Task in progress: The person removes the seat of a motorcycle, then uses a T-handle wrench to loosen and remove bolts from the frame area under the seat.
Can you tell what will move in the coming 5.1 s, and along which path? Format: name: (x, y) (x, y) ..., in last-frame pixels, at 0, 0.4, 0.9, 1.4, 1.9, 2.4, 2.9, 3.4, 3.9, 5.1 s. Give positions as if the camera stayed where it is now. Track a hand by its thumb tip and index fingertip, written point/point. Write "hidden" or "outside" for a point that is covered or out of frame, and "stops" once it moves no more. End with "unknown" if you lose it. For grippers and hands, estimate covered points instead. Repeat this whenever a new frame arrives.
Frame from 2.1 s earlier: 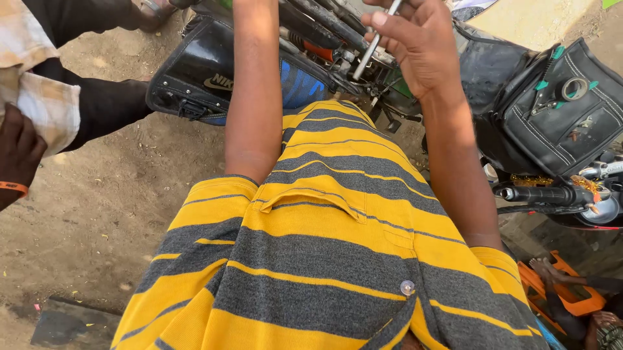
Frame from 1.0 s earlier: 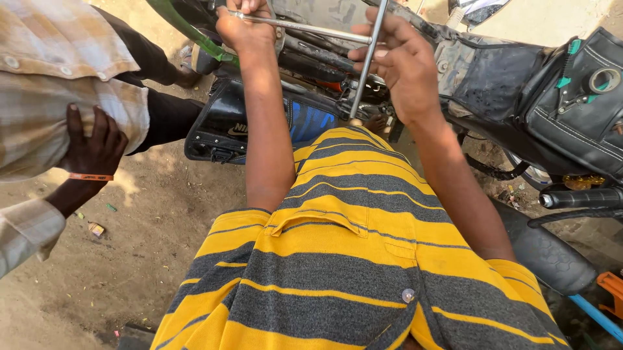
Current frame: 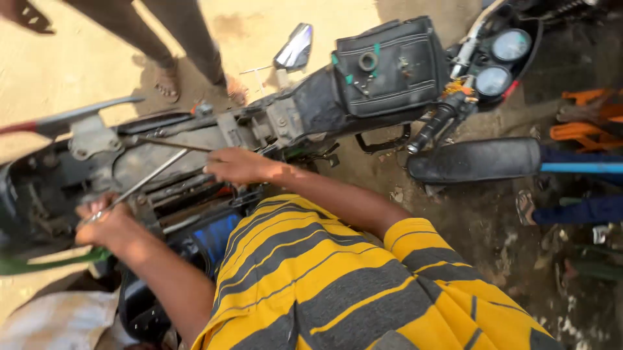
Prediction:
steel T-handle socket wrench: (154, 174) (149, 169) (168, 183) (160, 186) (164, 176) (147, 172) (136, 165) (140, 158) (132, 164) (186, 157)
left hand: (81, 214)/(87, 214) (73, 216)/(81, 211) (87, 223)/(93, 216) (83, 215)/(90, 213) (77, 214)/(90, 191) (82, 211)/(89, 210) (79, 209)/(81, 211) (90, 212)/(96, 200) stops
right hand: (207, 165)/(206, 159) (189, 135)/(190, 160) (200, 171)/(184, 170) (193, 185)/(176, 169) (181, 163)/(188, 168) (155, 171)/(146, 137) (148, 151)/(145, 151) (134, 145)/(132, 145) (136, 143)/(132, 138) (194, 145)/(182, 142)

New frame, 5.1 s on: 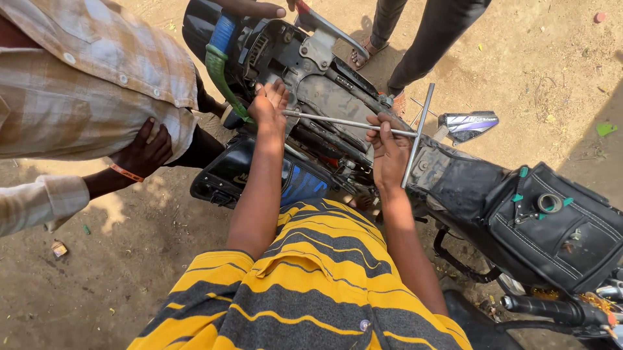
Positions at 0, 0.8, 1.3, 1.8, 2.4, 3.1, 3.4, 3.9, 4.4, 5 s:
steel T-handle socket wrench: (358, 124) (423, 158) (416, 157) (409, 157) (415, 163) (441, 181) (479, 242) (494, 294) (526, 256) (535, 241)
small metal bolt: hidden hidden hidden (264, 90) (263, 91) (432, 138) (539, 167) hidden hidden hidden
left hand: (256, 87)/(273, 83) (257, 89)/(261, 87) (259, 90)/(264, 88) (258, 91)/(263, 88) (256, 93)/(262, 88) (347, 82)/(343, 85) (536, 173)/(537, 162) (573, 252)/(601, 255) (598, 244)/(612, 240) (578, 249)/(582, 250)
right hand: (386, 127)/(380, 117) (457, 155)/(449, 146) (448, 151)/(440, 143) (442, 150)/(433, 143) (443, 156)/(436, 148) (461, 185)/(453, 176) (487, 245)/(481, 234) (497, 289)/(491, 277) (534, 251)/(543, 242) (540, 236)/(547, 242)

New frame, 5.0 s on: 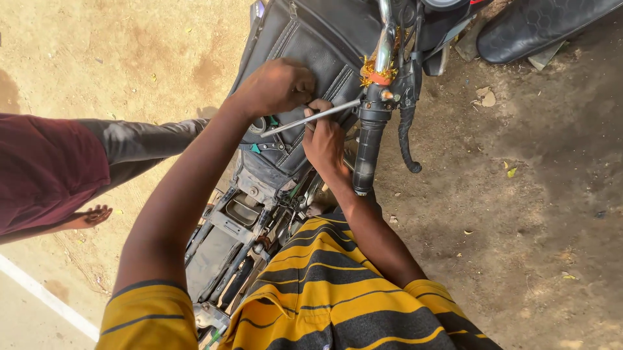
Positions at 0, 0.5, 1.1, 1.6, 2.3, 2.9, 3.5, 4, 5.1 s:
steel T-handle socket wrench: (311, 119) (312, 120) (310, 119) (307, 148) (177, 297) (157, 282) (145, 289) (135, 304) (127, 303)
left hand: (306, 95)/(306, 92) (332, 76)/(304, 89) (320, 87)/(285, 94) (323, 94)/(285, 105) (190, 282)/(198, 285) (147, 282)/(160, 287) (156, 281)/(160, 282) (138, 279)/(144, 281) (135, 279)/(137, 282)
right hand: (306, 112)/(313, 105) (305, 112)/(310, 108) (303, 114)/(309, 112) (295, 138)/(295, 130) outside/(151, 312) (142, 283)/(156, 278) (125, 301)/(138, 294) (122, 299)/(100, 323) (72, 330)/(83, 310)

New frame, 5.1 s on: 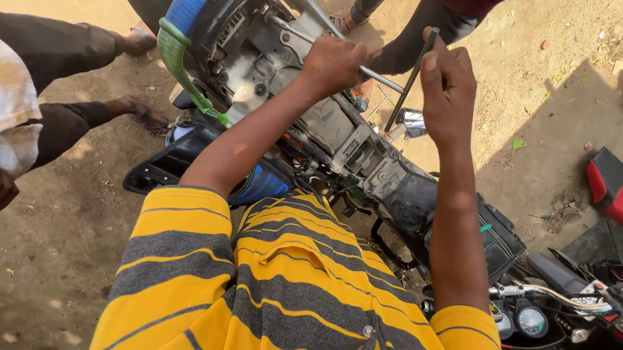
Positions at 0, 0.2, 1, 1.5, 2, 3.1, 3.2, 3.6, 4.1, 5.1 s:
steel T-handle socket wrench: (362, 68) (362, 62) (366, 56) (356, 67) (354, 70) (348, 78) (348, 72) (354, 74) (361, 93) (357, 62)
left hand: (363, 55)/(357, 56) (366, 49)/(358, 50) (368, 52)/(361, 50) (362, 54)/(342, 57) (361, 55)/(337, 61) (356, 52)/(333, 57) (356, 47)/(336, 50) (358, 50)/(333, 54) (342, 84)/(344, 78) (346, 71)/(350, 55)
right hand: (426, 66)/(419, 57) (389, 109)/(382, 101) (436, 66)/(410, 66) (385, 115)/(386, 110) (386, 147)/(362, 124) (368, 132)/(353, 120) (374, 139)/(359, 129) (382, 116)/(391, 105) (405, 110)/(405, 114) (350, 76)/(370, 51)

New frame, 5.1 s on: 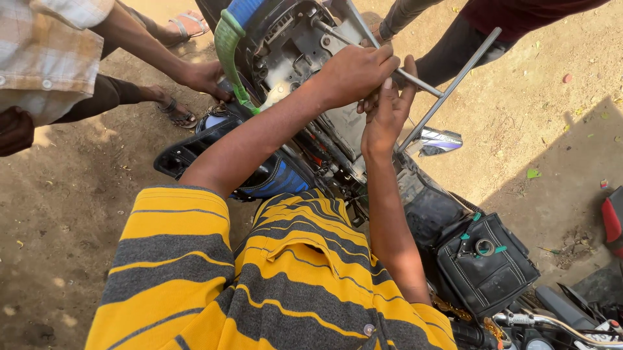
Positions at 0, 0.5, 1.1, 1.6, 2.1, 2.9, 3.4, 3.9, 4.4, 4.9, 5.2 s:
steel T-handle socket wrench: (394, 68) (388, 72) (375, 75) (366, 51) (350, 52) (361, 50) (367, 58) (359, 68) (406, 163) (414, 225) (446, 273)
left hand: (382, 76)/(388, 61) (371, 71)/(382, 58) (357, 61)/(373, 55) (360, 55)/(348, 43) (350, 56)/(350, 44) (348, 46)/(357, 35) (314, 8)/outside (313, 24)/(315, 14) (315, 12)/(311, 11) (355, 42)/(357, 40) (447, 152)/(451, 147)
right hand: (386, 81)/(407, 59) (383, 78)/(398, 58) (362, 83)/(381, 66) (353, 72)/(380, 49) (344, 75)/(370, 53) (343, 61)/(377, 37) (362, 65)/(387, 50) (374, 74)/(372, 61) (415, 168)/(410, 157) (427, 227)/(424, 217) (466, 283)/(462, 272)

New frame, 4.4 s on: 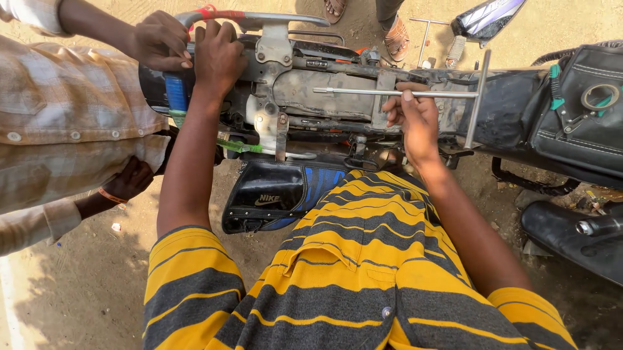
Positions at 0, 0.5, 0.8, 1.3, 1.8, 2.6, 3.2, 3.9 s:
steel T-handle socket wrench: (409, 93) (469, 143) (544, 170) outside outside outside (597, 145) outside
left hand: (238, 52)/(235, 55) (274, 46)/(273, 44) (429, 54)/(430, 44) outside (618, 125)/outside outside (610, 163)/outside outside
right hand: (407, 95)/(398, 88) (472, 139)/(464, 131) (563, 170)/(551, 160) outside outside outside outside outside

